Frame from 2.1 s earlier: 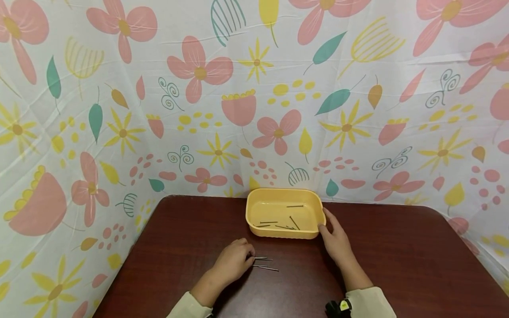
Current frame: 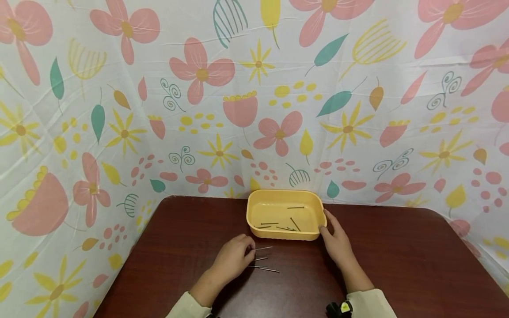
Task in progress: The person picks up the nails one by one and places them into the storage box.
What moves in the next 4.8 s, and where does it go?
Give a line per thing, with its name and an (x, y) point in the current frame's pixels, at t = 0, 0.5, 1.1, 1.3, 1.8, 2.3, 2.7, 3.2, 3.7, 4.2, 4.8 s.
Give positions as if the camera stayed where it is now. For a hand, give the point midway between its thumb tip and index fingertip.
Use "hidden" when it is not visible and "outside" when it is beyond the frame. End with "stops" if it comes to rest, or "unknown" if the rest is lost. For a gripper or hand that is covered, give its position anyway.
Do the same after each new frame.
thin metal nail: (263, 248) (261, 238) (262, 224) (262, 219) (263, 212) (266, 209) (268, 207) (279, 212) stops
left hand: (262, 251) (261, 243) (262, 229) (262, 225) (264, 218) (266, 214) (268, 212) (269, 205) (269, 206) (269, 210) (268, 220)

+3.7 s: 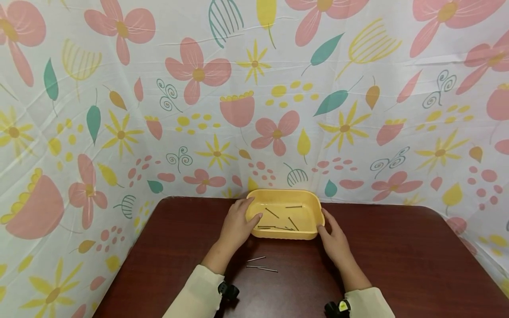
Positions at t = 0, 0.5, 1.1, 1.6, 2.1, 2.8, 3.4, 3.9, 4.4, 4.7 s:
left hand: (267, 206) (267, 210) (266, 220) (263, 232) (265, 249) (264, 259) (263, 260) (262, 259) stops

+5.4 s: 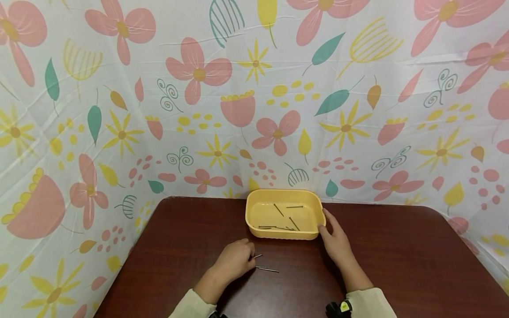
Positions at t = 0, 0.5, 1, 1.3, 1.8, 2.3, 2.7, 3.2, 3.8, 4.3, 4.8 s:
thin metal nail: (258, 255) (256, 256) (255, 256) (255, 256) (257, 251) (257, 241) (258, 233) (260, 223) (260, 211) stops
left hand: (259, 260) (257, 260) (255, 260) (255, 259) (258, 255) (261, 247) (263, 239) (266, 227) (268, 216) (267, 213) (267, 210)

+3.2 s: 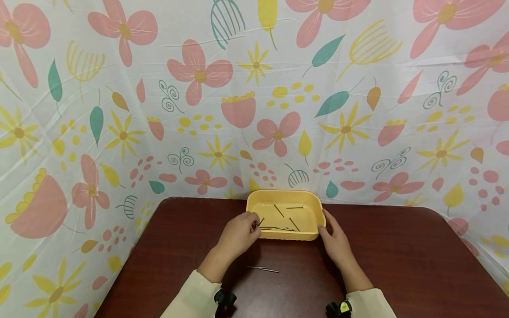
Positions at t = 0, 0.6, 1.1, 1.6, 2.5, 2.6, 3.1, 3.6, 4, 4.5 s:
thin metal nail: (260, 223) (261, 211) (259, 209) (259, 208) (265, 209) stops
left hand: (266, 228) (268, 217) (267, 214) (267, 211) (268, 203) (268, 203) (266, 207) (266, 216) (268, 232) (271, 251)

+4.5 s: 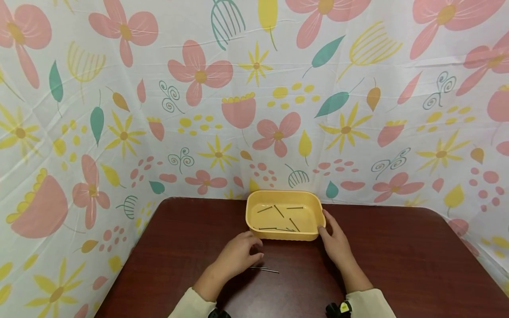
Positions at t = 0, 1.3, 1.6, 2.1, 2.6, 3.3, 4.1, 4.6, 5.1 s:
thin metal nail: (257, 268) (264, 266) (266, 266) (266, 266) (266, 266) (267, 265) (266, 257) (266, 252) (266, 242)
left hand: (271, 251) (267, 267) (267, 267) (267, 267) (267, 268) (268, 264) (269, 258) (269, 254) (268, 245)

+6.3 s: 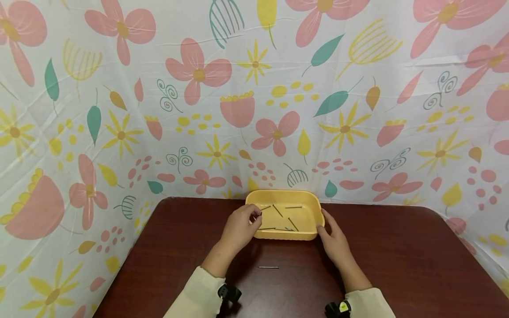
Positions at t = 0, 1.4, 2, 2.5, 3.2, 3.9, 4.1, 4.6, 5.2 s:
thin metal nail: (265, 213) (269, 224) stops
left hand: (270, 217) (270, 202) (271, 206) (272, 214) (272, 230) (276, 255) (276, 260) (273, 267) (269, 269)

